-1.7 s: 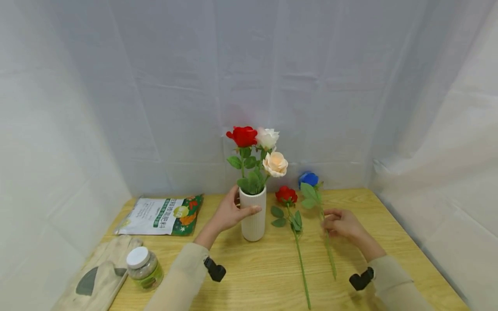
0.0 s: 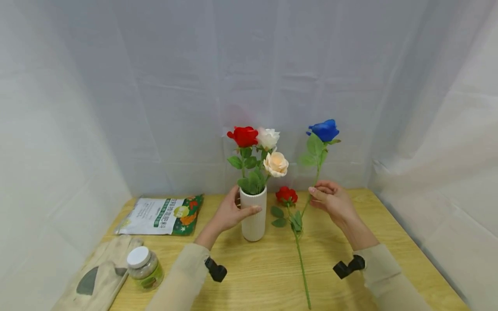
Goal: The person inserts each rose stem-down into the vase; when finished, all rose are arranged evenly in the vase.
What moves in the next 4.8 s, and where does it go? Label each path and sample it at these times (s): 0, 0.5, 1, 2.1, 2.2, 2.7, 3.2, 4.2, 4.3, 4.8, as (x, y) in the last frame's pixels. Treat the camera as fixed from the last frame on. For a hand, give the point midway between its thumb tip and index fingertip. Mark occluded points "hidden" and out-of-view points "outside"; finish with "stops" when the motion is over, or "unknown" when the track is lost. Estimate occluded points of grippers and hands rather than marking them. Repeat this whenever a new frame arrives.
blue rose: (319, 169) (332, 154) (324, 147) (313, 141) (306, 143) (259, 163) (254, 170) (251, 175) (251, 176) (249, 180)
right hand: (302, 186) (305, 169) (294, 163) (280, 161) (277, 164) (249, 179) (250, 185) (245, 189) (244, 190) (245, 194)

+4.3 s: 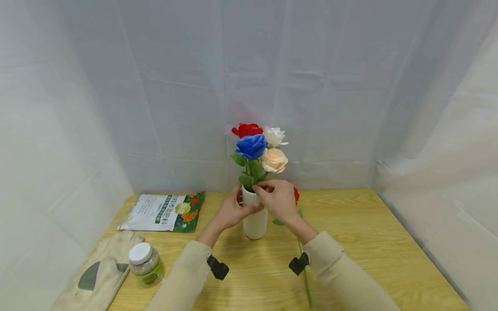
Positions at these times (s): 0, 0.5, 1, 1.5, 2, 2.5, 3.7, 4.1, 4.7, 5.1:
red rose: (300, 244) (300, 244) (300, 244) (300, 244) (300, 244) (313, 222) (371, 154) (369, 147) (360, 138) (339, 137)
right hand: (247, 187) (248, 190) (262, 188) (284, 203) (290, 224) (291, 234) (312, 180) (318, 166) (319, 152) (296, 156)

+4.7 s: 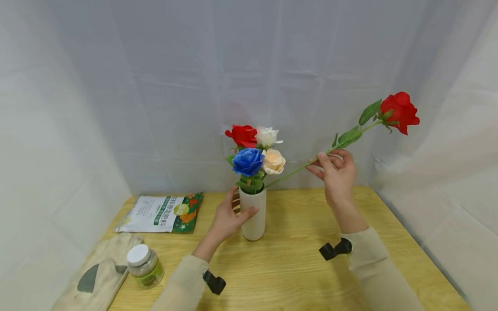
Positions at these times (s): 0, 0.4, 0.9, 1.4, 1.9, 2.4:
red rose: (342, 144) (318, 144) (293, 151) (283, 157) stops
right hand: (314, 152) (292, 157) (269, 168) (261, 179) (269, 171) (273, 158)

